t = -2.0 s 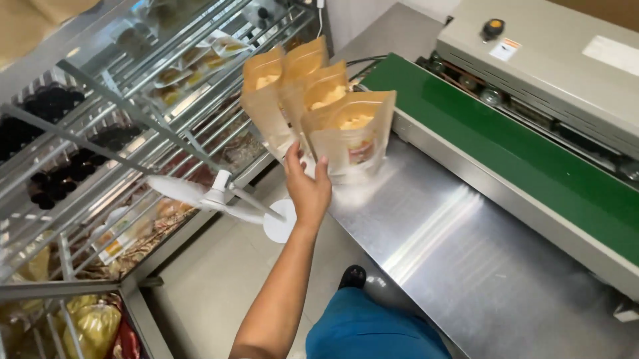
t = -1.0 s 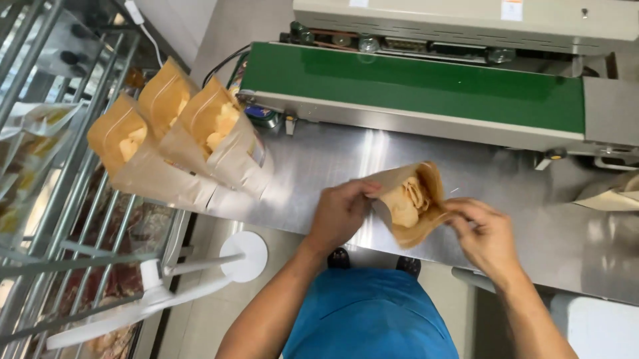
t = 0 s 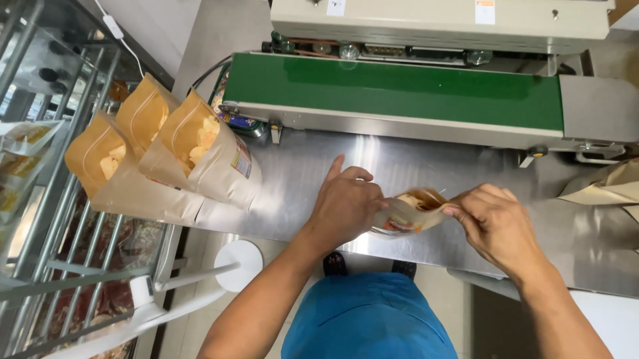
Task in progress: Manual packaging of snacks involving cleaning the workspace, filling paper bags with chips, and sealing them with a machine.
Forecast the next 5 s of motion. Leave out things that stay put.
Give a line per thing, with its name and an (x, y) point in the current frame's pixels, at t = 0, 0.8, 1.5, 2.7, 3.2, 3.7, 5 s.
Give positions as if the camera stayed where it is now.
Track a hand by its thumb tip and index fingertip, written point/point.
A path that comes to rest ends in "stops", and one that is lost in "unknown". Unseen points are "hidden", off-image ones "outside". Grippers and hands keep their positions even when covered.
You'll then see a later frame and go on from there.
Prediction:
kraft paper pouch of chips: (411, 212) (411, 209) (414, 202) (616, 237) (596, 232) stops
kraft paper pouch of chips: (205, 152) (205, 152) (205, 152) (205, 152) (205, 152) (226, 143) (382, 200)
left hand: (382, 200)/(377, 208) (380, 205)/(384, 204) (420, 200)/(417, 195) (618, 225)/(623, 221) (363, 178)/(361, 175) (241, 180)/(239, 184) (344, 202)/(348, 189)
right hand: (445, 210)/(452, 212) (447, 207)/(449, 208) (430, 204)/(437, 207) outside unknown

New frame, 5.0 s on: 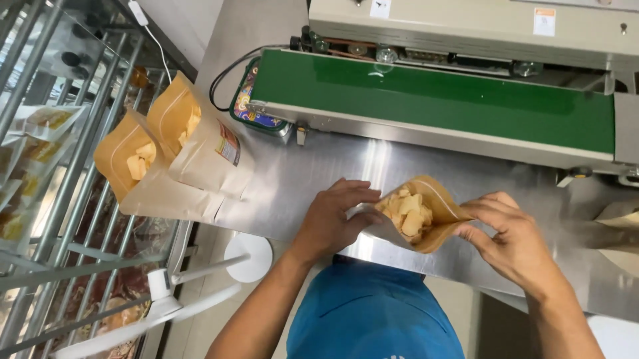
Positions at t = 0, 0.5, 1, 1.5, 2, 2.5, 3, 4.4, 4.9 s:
kraft paper pouch of chips: (414, 214) (413, 211) (409, 215) (415, 216) (419, 223) (419, 224) (479, 251) hidden hidden
left hand: (378, 216)/(383, 203) (371, 215)/(389, 214) (368, 206)/(381, 212) (385, 213)/(398, 221) (409, 226)/(400, 217) (424, 230)/(417, 219) (444, 232)/(437, 232) (333, 215)/(305, 205) (230, 179)/(232, 183)
right hand: (451, 238)/(452, 216) (445, 228)/(449, 215) (450, 216)/(456, 215) (442, 226)/(451, 218) (431, 228)/(436, 223) (435, 224)/(442, 234) (540, 267)/(555, 277) unknown

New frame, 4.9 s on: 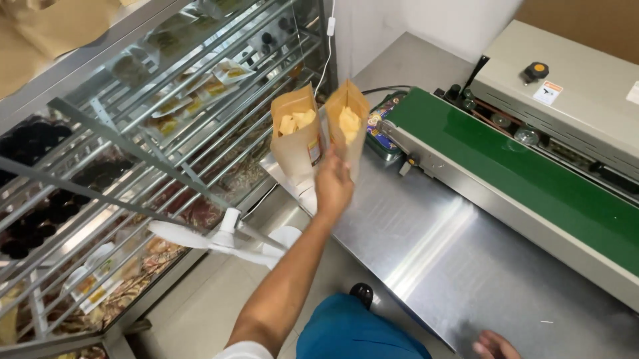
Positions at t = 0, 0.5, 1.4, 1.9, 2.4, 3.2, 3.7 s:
kraft paper pouch of chips: (346, 128) (466, 276) (527, 314) (526, 309) (531, 310) (534, 320) (535, 327)
left hand: (344, 164)/(343, 169) (417, 258)/(429, 252) (495, 283)/(501, 292) (483, 276)/(481, 286) (483, 274)/(488, 279) (523, 305)/(525, 300) (512, 314)/(521, 314)
right hand: (475, 344)/(482, 332) (501, 305)/(503, 292) (560, 354)/(561, 341) (562, 343)/(565, 340) (567, 337)/(574, 339) (559, 339)/(558, 343) (540, 336)/(540, 344)

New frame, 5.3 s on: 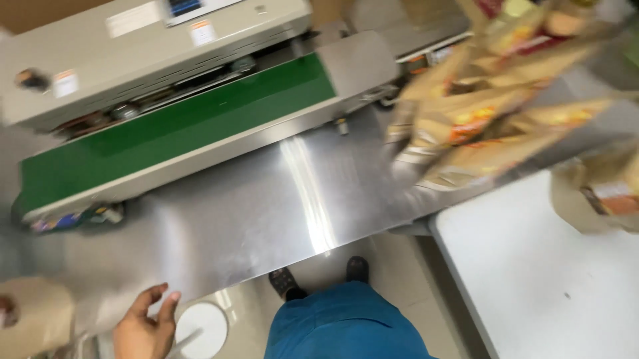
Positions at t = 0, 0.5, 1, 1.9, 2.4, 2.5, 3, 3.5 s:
kraft paper pouch of chips: (32, 317) (17, 302) (123, 244) (297, 225) (300, 218) (300, 218) (307, 221) (312, 222)
left hand: (175, 295)/(165, 289) outside outside (163, 255)/(163, 236) (169, 240)/(172, 241) (177, 244)/(185, 243) (190, 250)/(193, 256) (222, 251)/(220, 247)

